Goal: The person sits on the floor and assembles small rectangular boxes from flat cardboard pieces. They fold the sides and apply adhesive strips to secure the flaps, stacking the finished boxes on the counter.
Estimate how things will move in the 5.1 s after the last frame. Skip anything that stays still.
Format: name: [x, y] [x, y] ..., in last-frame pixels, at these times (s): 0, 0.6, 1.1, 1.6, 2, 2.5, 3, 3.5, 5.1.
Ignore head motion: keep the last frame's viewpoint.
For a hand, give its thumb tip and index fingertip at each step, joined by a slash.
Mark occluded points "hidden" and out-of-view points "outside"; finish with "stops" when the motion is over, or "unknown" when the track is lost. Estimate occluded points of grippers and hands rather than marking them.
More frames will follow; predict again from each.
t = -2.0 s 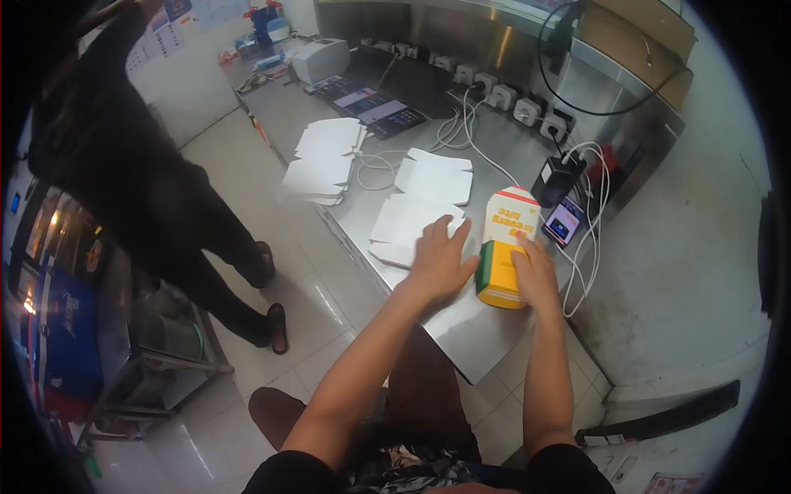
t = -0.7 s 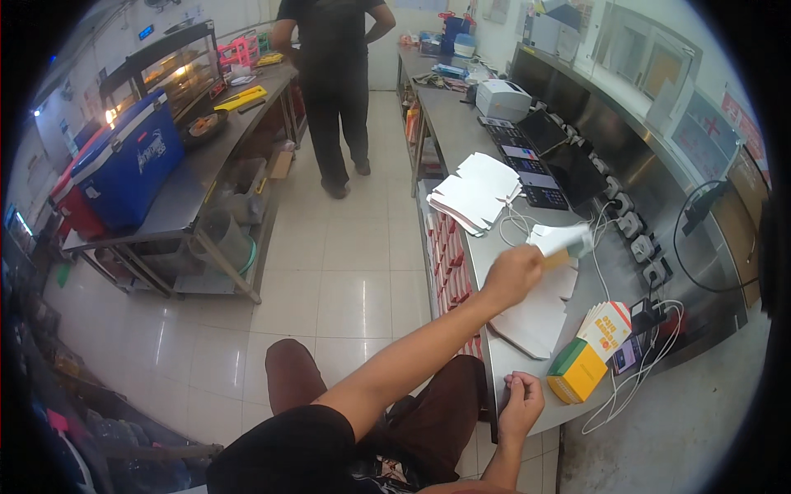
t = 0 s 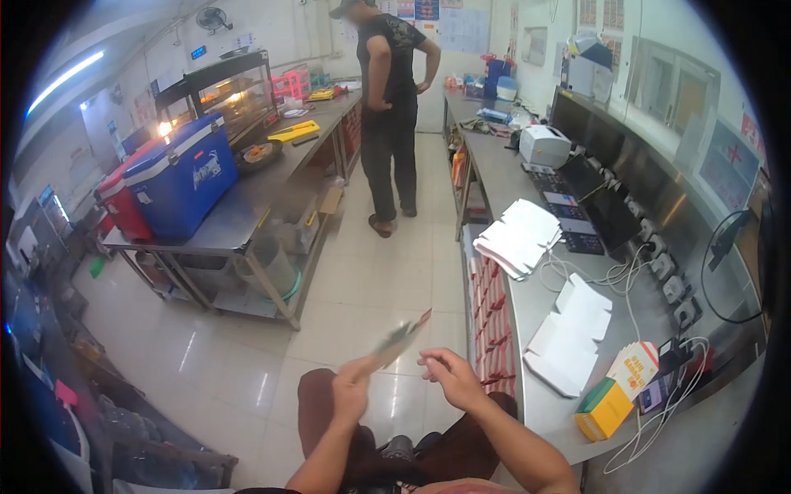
printed cardboard food box blank: [398, 338] [417, 307] [390, 326] [400, 322] [426, 313] [418, 305] [409, 311] [405, 305] [419, 315]
left hand: [365, 374]/[372, 360] [428, 380]/[425, 376] [435, 354]/[435, 351] [433, 361]/[433, 357] [432, 358]/[431, 357] [430, 358]/[431, 355] [424, 351]/[428, 339] [410, 344]/[417, 335] [434, 363]/[428, 344]
right hand: [433, 363]/[425, 360] [446, 360]/[437, 354] [448, 355]/[451, 351] [443, 357]/[444, 354] [443, 355]/[443, 354] [453, 349]/[453, 348] [434, 352]/[433, 354] [434, 353]/[434, 355] [431, 356]/[438, 329]

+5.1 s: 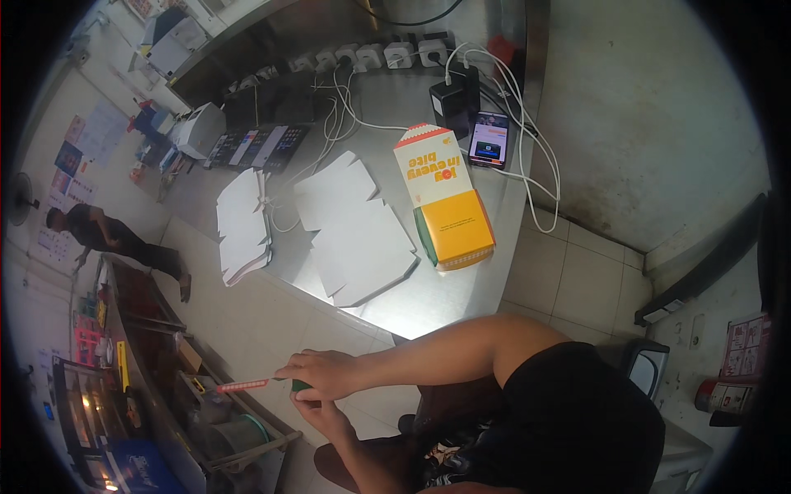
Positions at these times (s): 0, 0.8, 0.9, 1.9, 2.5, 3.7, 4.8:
printed cardboard food box blank: [266, 384] [259, 408] [259, 409] [285, 406] [279, 406] [289, 405] [275, 393]
left hand: [318, 386]/[301, 379] [277, 395]/[267, 386] [277, 394]/[270, 386] [301, 376]/[295, 370] [287, 382]/[284, 371] [289, 389]/[288, 375] [326, 368]/[314, 362]
right hand: [305, 392]/[282, 373] [302, 387]/[288, 379] [298, 384]/[289, 376] [291, 368]/[298, 368] [290, 374]/[297, 373] [299, 373]/[301, 370] [313, 398]/[286, 380]

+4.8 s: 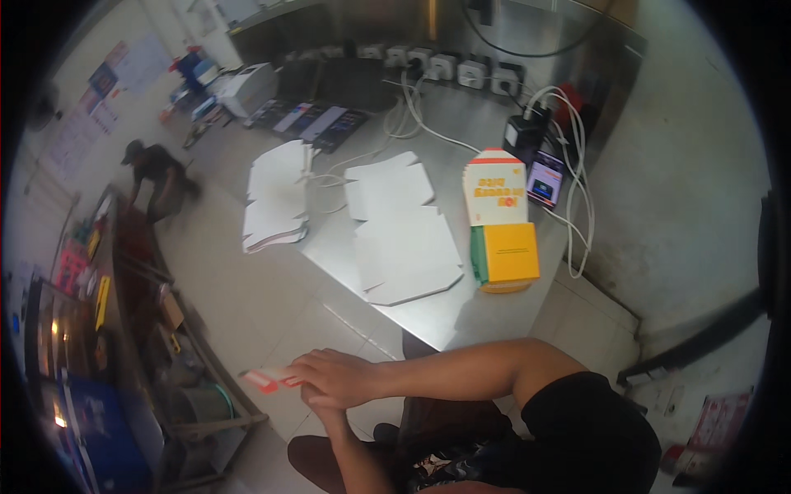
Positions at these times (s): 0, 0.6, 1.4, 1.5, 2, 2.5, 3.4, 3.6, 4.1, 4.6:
printed cardboard food box blank: [272, 378] [312, 381] [287, 391] [286, 390] [318, 373] [320, 382] [291, 376] [289, 374] [279, 355] [265, 373]
left hand: [329, 362]/[317, 354] [287, 382]/[298, 371] [307, 361]/[309, 361] [306, 360]/[308, 359] [302, 364]/[306, 360] [301, 369]/[295, 366] [301, 375]/[288, 367] [301, 379]/[291, 370] [303, 407]/[303, 402] [310, 397]/[299, 392]
right hand: [314, 391]/[291, 367] [323, 368]/[309, 366] [312, 358]/[304, 352] [311, 355]/[304, 350] [307, 348]/[307, 351] [304, 358]/[306, 360] [309, 370]/[306, 366] [308, 369]/[305, 363] [296, 344]/[312, 353] [311, 367]/[318, 366]

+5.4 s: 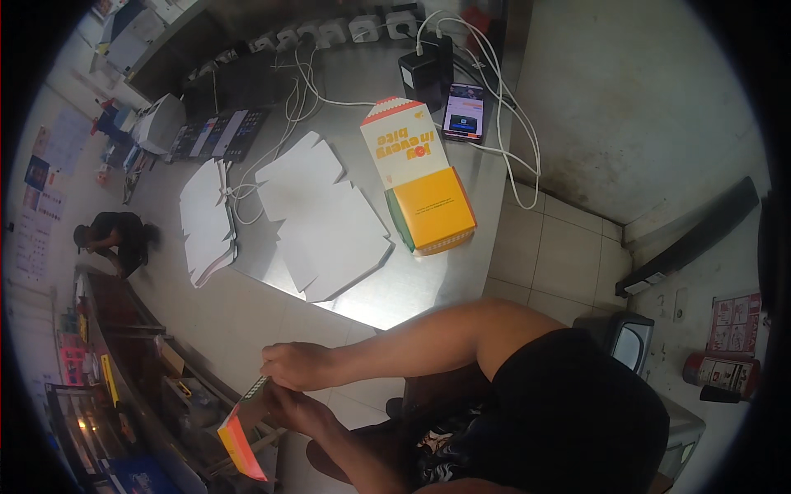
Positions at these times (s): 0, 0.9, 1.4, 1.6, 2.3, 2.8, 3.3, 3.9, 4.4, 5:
printed cardboard food box blank: [250, 426] [243, 422] [246, 417] [250, 417] [249, 417] [257, 426] [256, 429] [251, 425] [263, 410] [286, 374]
left hand: [271, 383]/[274, 375] [265, 382]/[270, 379] [271, 386]/[276, 378] [273, 385]/[275, 374] [277, 389]/[277, 379] [272, 396]/[270, 382] [275, 400]/[271, 389] [275, 398]/[270, 384] [300, 396]/[296, 390] [334, 392]/[321, 385]
right hand: [280, 377]/[276, 378] [272, 381]/[273, 377] [267, 376]/[276, 374] [270, 378]/[278, 373] [270, 377]/[277, 375] [275, 390]/[279, 384] [279, 391]/[282, 387] [282, 389]/[284, 383] [300, 393]/[276, 374] [283, 357]/[280, 352]

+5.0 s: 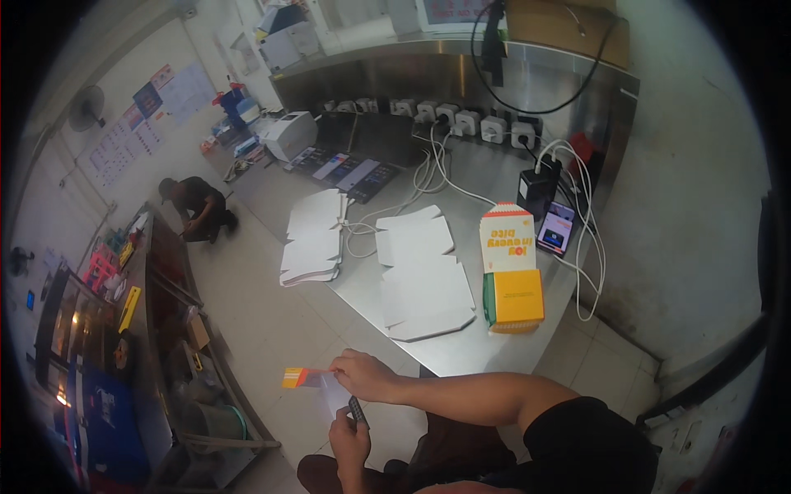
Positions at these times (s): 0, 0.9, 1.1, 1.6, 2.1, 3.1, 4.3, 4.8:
printed cardboard food box blank: [329, 390] [337, 425] [332, 425] [349, 422] [354, 418] [342, 422] [353, 416] [350, 426]
left hand: [361, 424]/[352, 414] [330, 407]/[329, 402] [330, 408]/[332, 407] [341, 407]/[346, 407] [346, 404]/[351, 404] [333, 410]/[330, 402] [349, 406]/[330, 398] [320, 417]/[321, 409]
right hand: [337, 374]/[335, 370] [338, 399]/[337, 395] [340, 405]/[340, 400] [348, 399]/[352, 396] [346, 392]/[351, 393] [335, 410]/[337, 408] [341, 408]/[326, 389] [343, 414]/[329, 409]

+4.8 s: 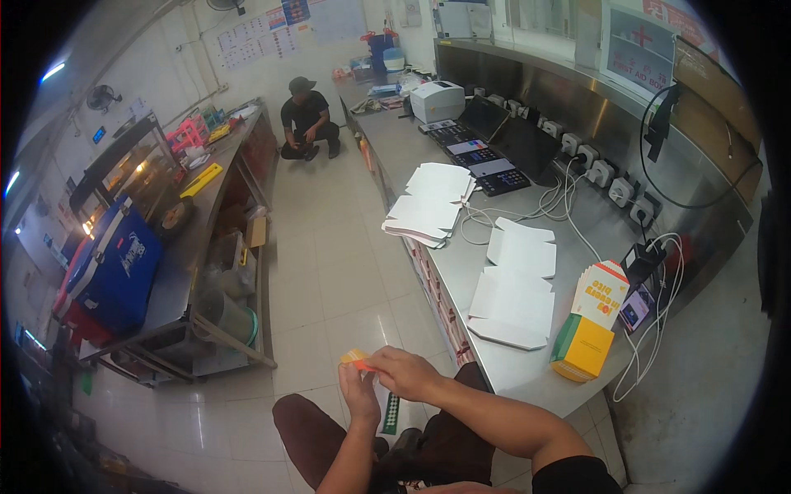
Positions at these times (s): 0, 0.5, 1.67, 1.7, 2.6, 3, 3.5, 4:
printed cardboard food box blank: [379, 388] [372, 384] [383, 375] [383, 377] [379, 374] [373, 377] [361, 360] [365, 354]
left hand: [357, 366]/[360, 359] [356, 363]/[352, 360] [379, 359]/[377, 359] [379, 359]/[377, 359] [370, 358]/[370, 358] [371, 360]/[370, 354] [370, 357]/[366, 345] [377, 360]/[369, 345]
right hand: [381, 373]/[370, 363] [383, 362]/[378, 353] [384, 352]/[382, 346] [384, 352]/[382, 346] [383, 353]/[379, 351] [384, 357]/[380, 352] [385, 359]/[382, 354] [384, 354]/[385, 348]

